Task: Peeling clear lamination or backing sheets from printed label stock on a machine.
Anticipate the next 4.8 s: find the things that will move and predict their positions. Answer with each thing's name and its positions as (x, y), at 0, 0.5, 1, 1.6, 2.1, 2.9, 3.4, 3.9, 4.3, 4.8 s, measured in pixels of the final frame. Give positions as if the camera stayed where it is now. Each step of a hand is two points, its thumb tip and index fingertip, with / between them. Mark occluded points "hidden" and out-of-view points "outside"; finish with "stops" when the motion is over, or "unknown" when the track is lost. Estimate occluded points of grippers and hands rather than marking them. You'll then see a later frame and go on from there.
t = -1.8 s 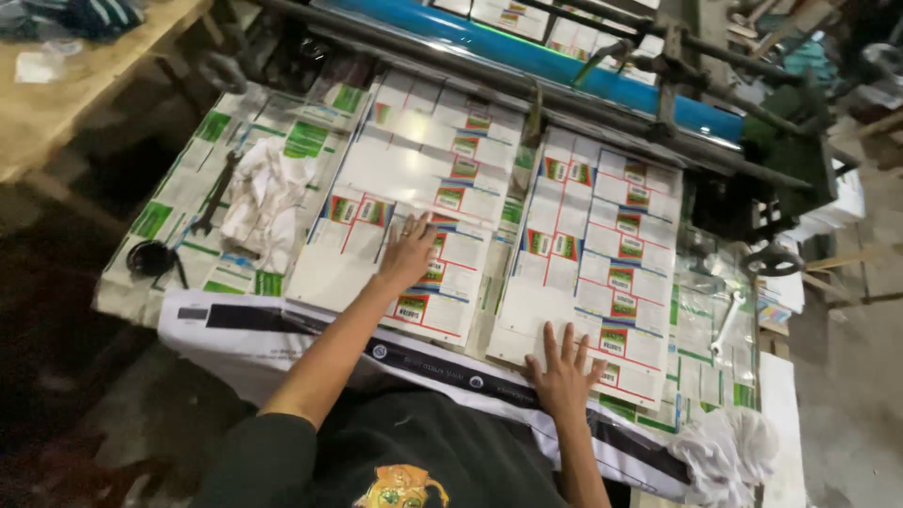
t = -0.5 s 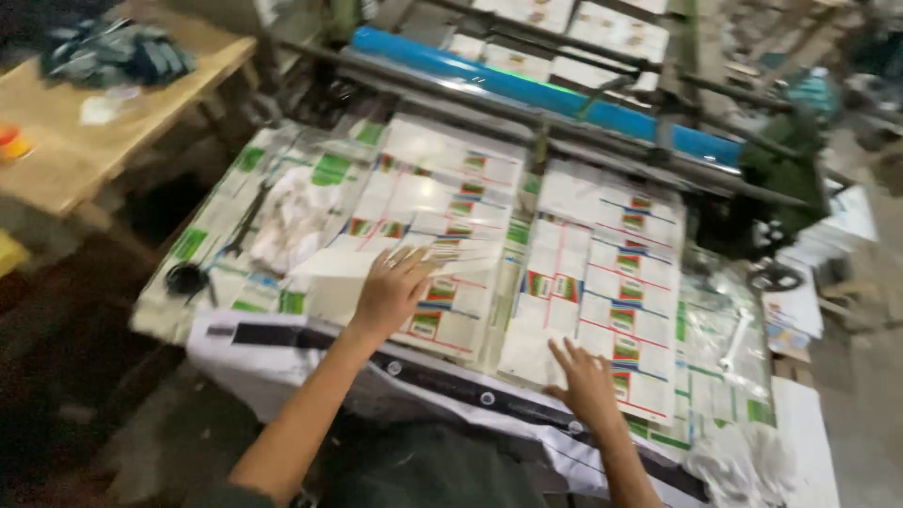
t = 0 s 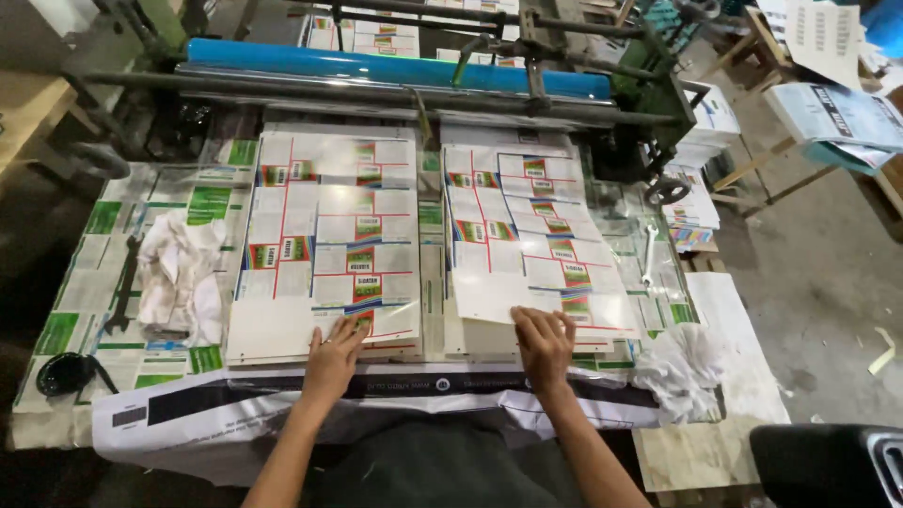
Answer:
printed label sheet: (330, 237) (331, 226) (338, 193) (335, 162) (346, 139) hidden hidden hidden hidden hidden
printed label sheet: hidden hidden (325, 301) (325, 301) (325, 301) (296, 254) (322, 253) (322, 231) (324, 227) (331, 189)
printed label sheet: (529, 237) (519, 236) (522, 235) (518, 240) (524, 229) (515, 223) (509, 177) hidden hidden hidden
printed label sheet: hidden hidden hidden hidden hidden hidden (524, 290) (534, 242) (522, 238) (522, 239)
left hand: (361, 347)/(367, 325) (362, 333)/(367, 313) (367, 286)/(373, 270) (375, 289)/(373, 255) (368, 365)/(372, 309) (361, 335)/(356, 339) (364, 357)/(363, 328) (340, 317)/(348, 289) (360, 342)/(365, 316) (361, 279)/(366, 255)
right hand: (516, 322)/(514, 311) (481, 357)/(493, 319) (484, 350)/(496, 313) (475, 340)/(490, 302) (480, 333)/(494, 294) (478, 306)/(489, 269) (479, 369)/(485, 300) (519, 316)/(514, 295) (496, 361)/(497, 328) (483, 372)/(495, 334)

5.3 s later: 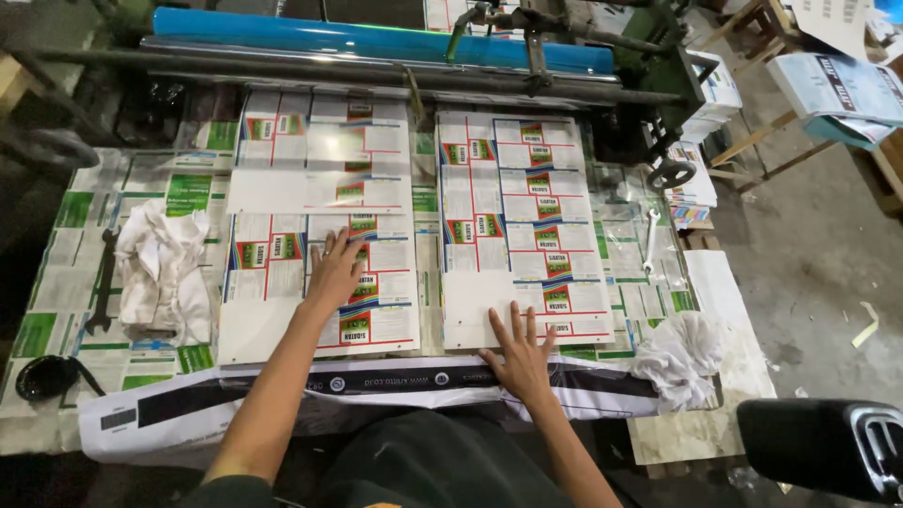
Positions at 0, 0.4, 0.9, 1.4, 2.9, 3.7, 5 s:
printed label sheet: (322, 152) (312, 125) hidden hidden hidden hidden hidden
printed label sheet: (319, 282) (319, 282) (319, 282) (294, 234) (323, 191) (325, 142) hidden
printed label sheet: hidden hidden hidden hidden (322, 324) (322, 324) (305, 219)
printed label sheet: (519, 226) (510, 210) (507, 211) (504, 172) hidden hidden hidden
printed label sheet: hidden hidden hidden (520, 297) (522, 230) (519, 226) (507, 150)
left hand: (361, 263)/(359, 239) (364, 351)/(352, 310) (341, 357)/(343, 324) (328, 328)/(334, 301) (352, 276)/(350, 249) (370, 359)/(357, 307) (337, 319)/(333, 318)
right hand: (480, 352)/(491, 311) (473, 327)/(485, 288) (471, 314)/(482, 275) (470, 282)/(483, 243) (529, 325)/(524, 313) (489, 353)/(502, 313) (489, 361)/(488, 304)

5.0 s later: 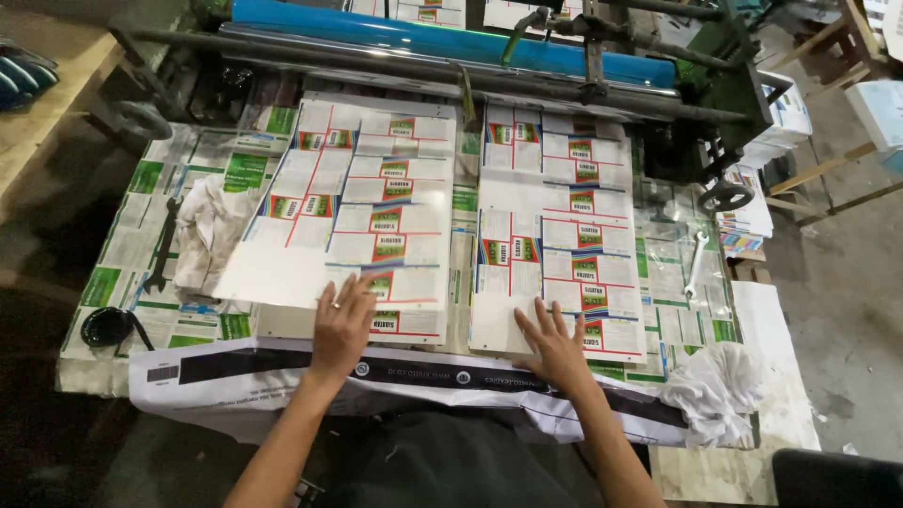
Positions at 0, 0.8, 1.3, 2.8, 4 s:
printed label sheet: (353, 205) (371, 184) (368, 176) hidden hidden
printed label sheet: hidden (352, 312) (352, 312) (352, 312) (367, 203)
printed label sheet: (556, 282) (561, 242) (562, 239) (557, 222) (557, 135)
left hand: (371, 303)/(368, 302) (389, 288)/(397, 271) (389, 268)/(396, 251) (385, 344)/(389, 303) (384, 314)/(394, 293)
right hand: (513, 367)/(518, 310) (549, 357)/(543, 329) (560, 342)/(551, 320) (521, 328)/(538, 291) (536, 353)/(529, 319)

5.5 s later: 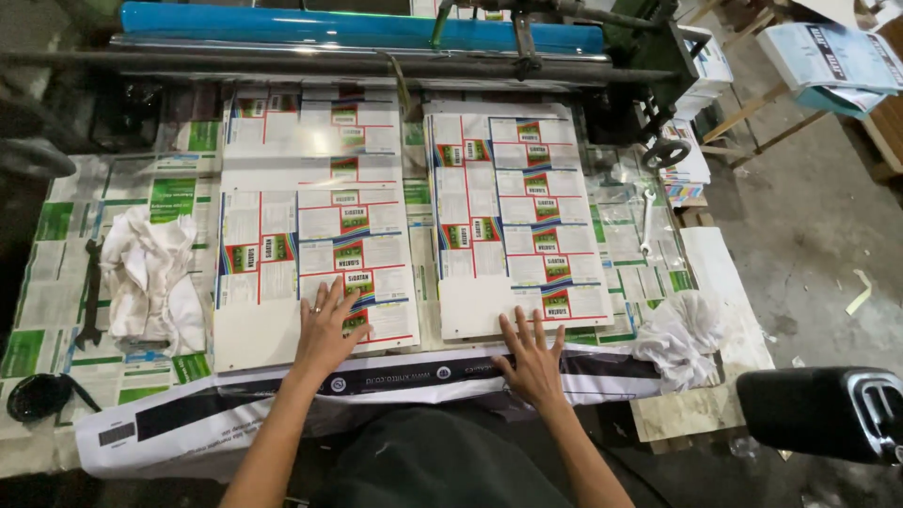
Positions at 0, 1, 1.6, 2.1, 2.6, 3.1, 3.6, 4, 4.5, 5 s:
printed label sheet: (313, 271) (315, 217) (306, 214) (309, 199) (310, 170) (307, 143) (310, 115) hidden hidden hidden
printed label sheet: hidden hidden hidden hidden (301, 305) (301, 305) (301, 305) (301, 305) (310, 209) (313, 213)
printed label sheet: (515, 219) (516, 190) (511, 155) (502, 116) hidden hidden hidden hidden hidden hidden
printed label sheet: hidden hidden (524, 271) (520, 230) (519, 212) (511, 213) (512, 199) (510, 183) (509, 151) (501, 123)
left hand: (367, 325)/(354, 292) (349, 325)/(350, 317) (344, 312)/(342, 305) (349, 309)/(358, 283) (350, 267)/(357, 245) (357, 268)/(357, 238) (360, 351)/(363, 306) (356, 342)/(360, 306) (339, 289)/(338, 288) (359, 319)/(355, 307)
right hand: (492, 357)/(503, 316) (490, 290)/(501, 251) (485, 314)/(495, 265) (507, 319)/(498, 300) (525, 317)/(508, 299) (497, 343)/(492, 313) (482, 319)/(491, 277) (479, 292)/(488, 251) (474, 262)/(485, 221) (506, 332)/(494, 297)

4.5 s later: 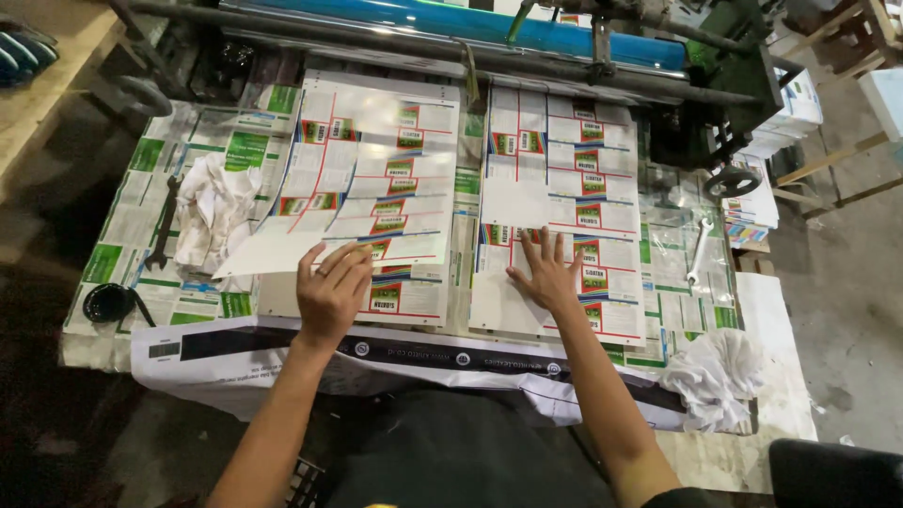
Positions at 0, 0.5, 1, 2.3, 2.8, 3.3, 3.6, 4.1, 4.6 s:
printed label sheet: (360, 183) (362, 193) (360, 165) (376, 100) hidden hidden hidden hidden hidden
printed label sheet: hidden hidden (353, 209) (353, 209) (353, 209) (360, 198) (353, 182) (363, 200) (372, 182)
printed label sheet: (562, 162) (557, 134) hidden hidden hidden hidden hidden hidden hidden
printed label sheet: (557, 285) (557, 285) (544, 218) (547, 206) (553, 181) (555, 170) (556, 145) (557, 128) hidden
printed label sheet: hidden hidden hidden hidden hidden (541, 261) (541, 261) (541, 261) (540, 215)
left hand: (374, 270)/(373, 269) (388, 304)/(386, 292) (393, 274)/(396, 256) (374, 329)/(383, 286) (367, 321)/(374, 289) (360, 316)/(372, 291) (359, 278)/(360, 269) (364, 299)/(364, 292) (361, 302)/(375, 289)
right hand: (508, 268)/(526, 230) (530, 344)/(523, 306) (553, 323)/(548, 319) (511, 324)/(528, 286) (512, 291)/(529, 253) (513, 272)/(531, 234) (509, 289)/(525, 250) (519, 354)/(523, 302) (544, 324)/(535, 309)

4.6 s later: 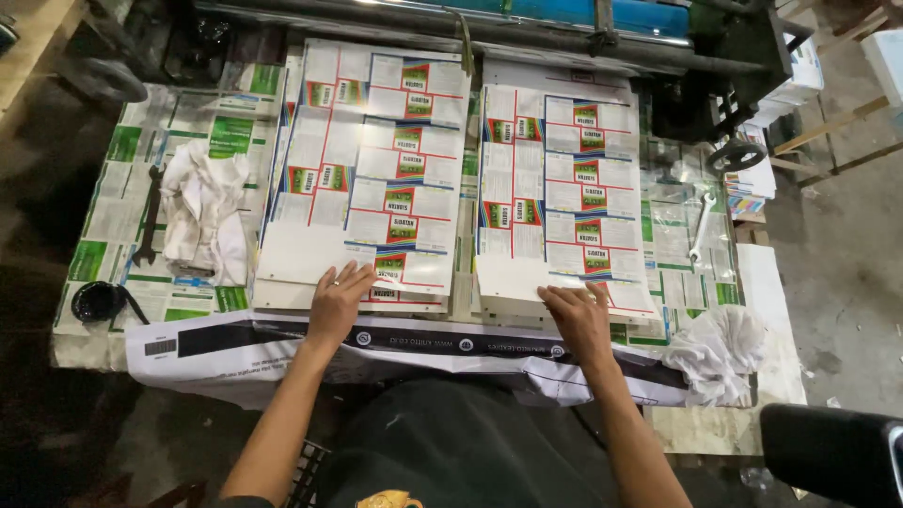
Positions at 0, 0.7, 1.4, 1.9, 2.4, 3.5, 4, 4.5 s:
printed label sheet: (370, 167) (358, 135) (364, 70) (364, 70) hidden hidden hidden hidden
printed label sheet: hidden (349, 276) (349, 276) (353, 192) (345, 176) (362, 148) (360, 123) (369, 88)
printed label sheet: (562, 200) (559, 199) (553, 186) (551, 159) (559, 133) hidden hidden hidden
printed label sheet: hidden hidden hidden (556, 273) (556, 273) (554, 196) (553, 195) (555, 186)
left hand: (360, 289)/(373, 275) (370, 230)/(375, 219) (375, 333)/(377, 281) (358, 300)/(362, 284) (343, 266)/(346, 239) (374, 250)/(379, 224) (384, 217)/(379, 184) (384, 318)/(380, 271)
right hand: (547, 305)/(538, 290) (561, 292)/(560, 282) (513, 322)/(532, 282) (513, 269)/(531, 231) (509, 266)/(527, 224) (565, 293)/(557, 278) (567, 294)/(555, 276) (522, 327)/(535, 287)

